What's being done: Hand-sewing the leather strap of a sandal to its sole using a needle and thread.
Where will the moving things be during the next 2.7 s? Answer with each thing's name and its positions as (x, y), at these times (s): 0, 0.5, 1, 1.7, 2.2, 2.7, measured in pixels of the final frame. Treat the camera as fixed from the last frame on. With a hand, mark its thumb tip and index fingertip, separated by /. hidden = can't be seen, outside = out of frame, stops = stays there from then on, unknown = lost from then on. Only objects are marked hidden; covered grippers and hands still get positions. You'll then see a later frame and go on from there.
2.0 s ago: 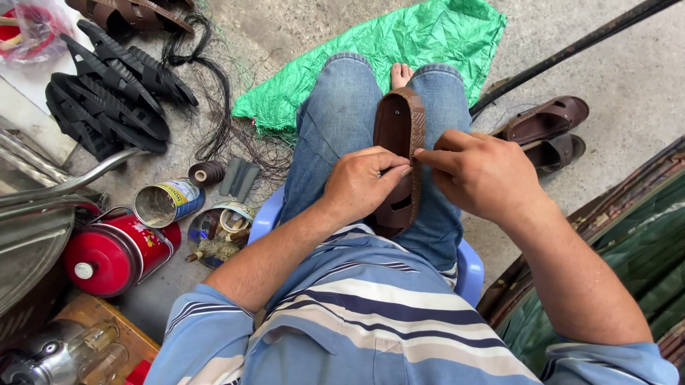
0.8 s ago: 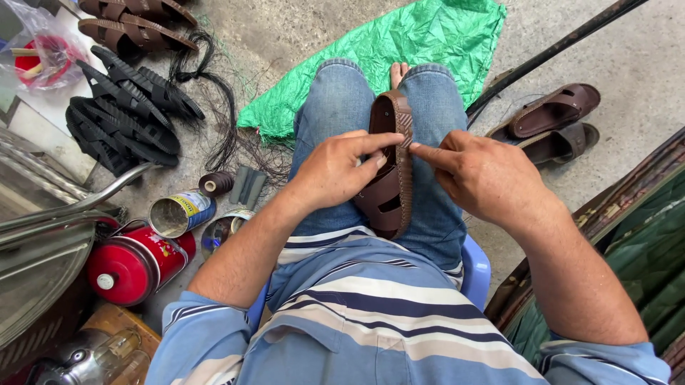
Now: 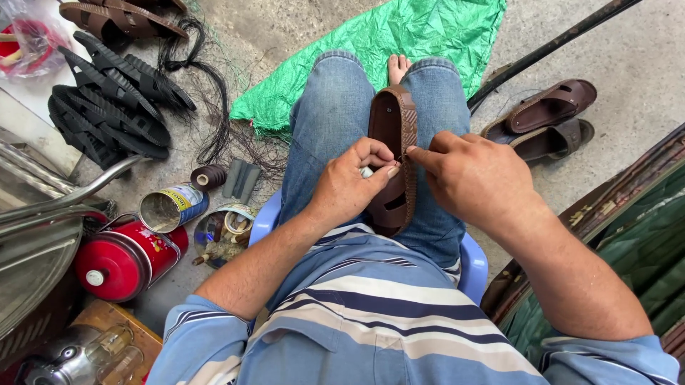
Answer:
sewing awl with brass collar: (405, 156) (403, 152) (446, 160) (416, 175) (432, 164) (448, 153)
dark sewing thread: (398, 159) (390, 155) (429, 158) (386, 171) (387, 159) (420, 150)
left hand: (392, 169)/(391, 157) (378, 162)/(377, 140) (383, 153)/(414, 132) (379, 179)/(383, 135) (364, 173)/(372, 161) (379, 168)/(386, 136)
right hand: (433, 170)/(413, 157) (413, 166)/(415, 157) (467, 176)/(445, 146) (397, 177)/(389, 164) (517, 110)/(527, 84) (418, 149)/(416, 142)

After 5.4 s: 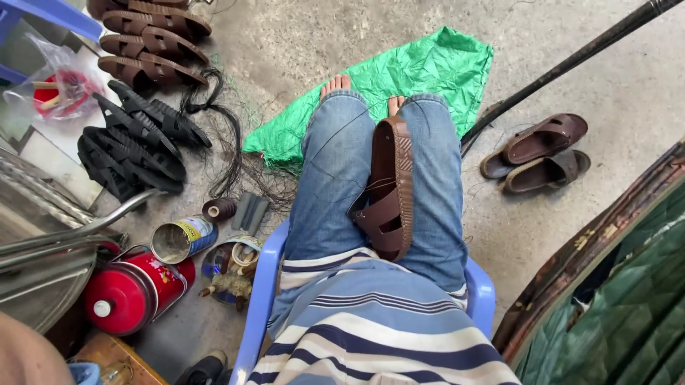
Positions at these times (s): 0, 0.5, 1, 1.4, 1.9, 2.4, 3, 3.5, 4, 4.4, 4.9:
sewing awl with brass collar: hidden hidden hidden hidden (419, 179) (407, 173) stops
dark sewing thread: hidden hidden (378, 182) (384, 178) (404, 183) hidden hidden hidden (392, 180) hidden hidden

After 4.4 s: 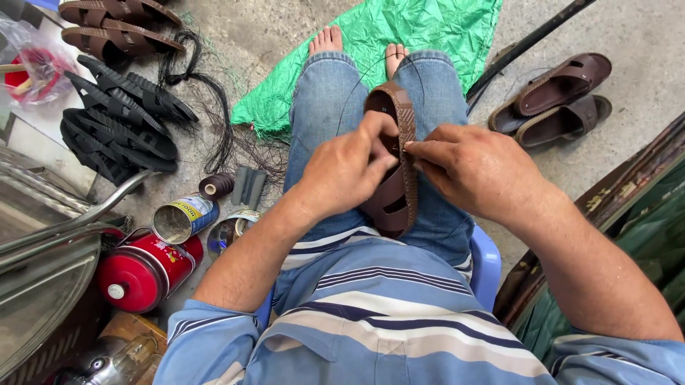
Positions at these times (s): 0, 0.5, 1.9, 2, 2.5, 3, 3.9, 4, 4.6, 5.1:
sewing awl with brass collar: (406, 151) (404, 152) (418, 163) (409, 168) (430, 158) (449, 148) (422, 149) (408, 151) (409, 147) (403, 147)
dark sewing thread: hidden hidden (377, 162) (379, 163) (383, 157) (415, 149) (380, 148) (373, 153) hidden hidden
left hand: (391, 163)/(396, 127) (386, 157)/(393, 127) (371, 173)/(372, 110) (376, 172)/(377, 111) (362, 173)/(372, 160) (375, 177)/(378, 145) (101, 125)/(86, 118) (170, 129)/(137, 103) (403, 158)/(405, 151) (399, 160)/(403, 150)
right hand: (420, 167)/(413, 154) (422, 166)/(407, 152) (391, 165)/(383, 158) (387, 170)/(382, 160) (513, 85)/(516, 46) (418, 149)/(421, 143) (451, 166)/(421, 140) (439, 164)/(406, 146) (436, 170)/(411, 149) (424, 157)/(412, 147)

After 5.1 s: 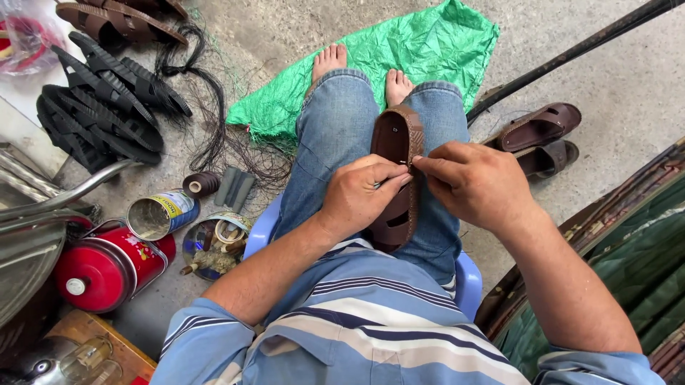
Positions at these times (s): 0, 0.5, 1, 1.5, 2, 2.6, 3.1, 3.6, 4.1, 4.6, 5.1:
sewing awl with brass collar: (410, 164) (419, 163) (460, 155) (453, 174) (416, 182) (438, 153) (461, 168) (461, 170) (412, 160) (414, 159) (406, 159)
dark sewing thread: hidden (417, 164) (436, 157) (419, 173) (378, 178) (390, 167) (424, 161) (407, 161) (389, 162) (394, 163) (399, 164)
left hand: (405, 175)/(410, 166) (408, 172)/(415, 162) (395, 156)/(422, 133) (388, 187)/(405, 136) (366, 182)/(371, 131) (366, 184)/(374, 172) (398, 180)/(400, 146) (415, 182)/(417, 176) (357, 169)/(362, 146) (408, 171)/(409, 162) (392, 173)/(397, 165)
right hand: (428, 175)/(418, 164) (433, 179)/(420, 165) (489, 184)/(461, 148) (422, 181)/(425, 173) (392, 183)/(383, 171) (430, 157)/(431, 147) (431, 159)/(429, 154) (428, 183)/(428, 152) (443, 175)/(413, 156) (428, 173)/(422, 159) (424, 177)/(412, 163)

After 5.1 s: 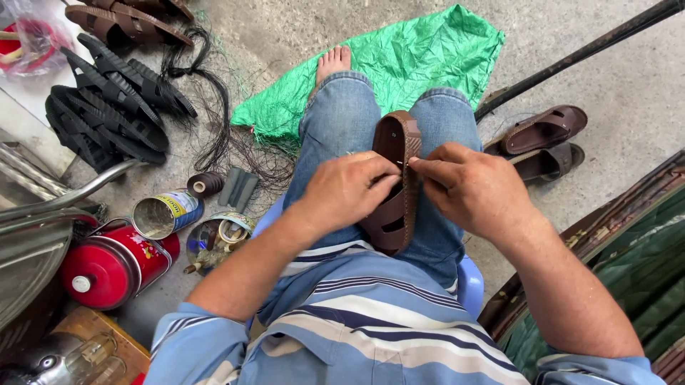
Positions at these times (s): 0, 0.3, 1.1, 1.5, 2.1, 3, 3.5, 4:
sewing awl with brass collar: (407, 164) (419, 165) (411, 168) (449, 181) (449, 172) (453, 165) (456, 170) (453, 158)
dark sewing thread: (399, 169) (417, 167) (422, 169) (424, 170) (420, 167) (387, 168) (418, 165) hidden
left hand: (393, 178)/(398, 170) (405, 172)/(413, 163) (397, 175)/(411, 136) (388, 158)/(417, 138) (380, 190)/(398, 145) (369, 181)/(376, 176) (392, 172)/(394, 151) (358, 156)/(367, 153)
right hand: (425, 182)/(412, 167) (428, 182)/(418, 166) (428, 181)/(413, 161) (447, 198)/(438, 151) (429, 174)/(425, 185) (429, 160)/(430, 149) (423, 168)/(425, 161) (461, 176)/(437, 145)

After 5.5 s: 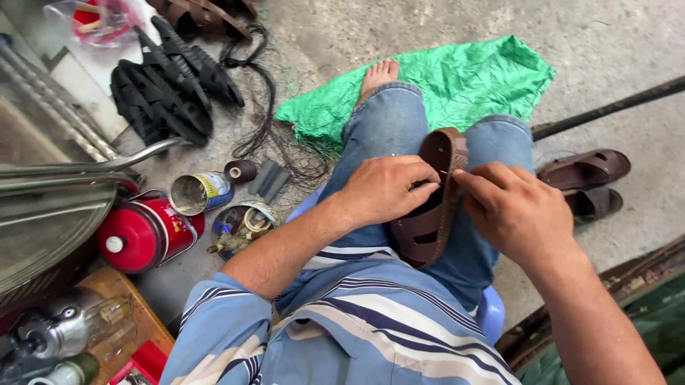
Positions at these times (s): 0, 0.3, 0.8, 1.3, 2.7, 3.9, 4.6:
sewing awl with brass collar: (449, 174) (463, 178) (489, 181) (518, 184) (510, 181) (460, 170) (458, 170)
left hand: (435, 185)/(436, 181) (451, 183)/(460, 182) (445, 178)/(477, 164) (431, 183)/(458, 153) (433, 175)/(442, 153) (447, 188)/(443, 169) (451, 178)/(457, 172)
right hand: (466, 189)/(458, 172) (473, 193)/(463, 175) (483, 219)/(466, 177) (482, 180)/(484, 175) (474, 173)/(473, 164) (490, 190)/(462, 168) (478, 183)/(464, 168)

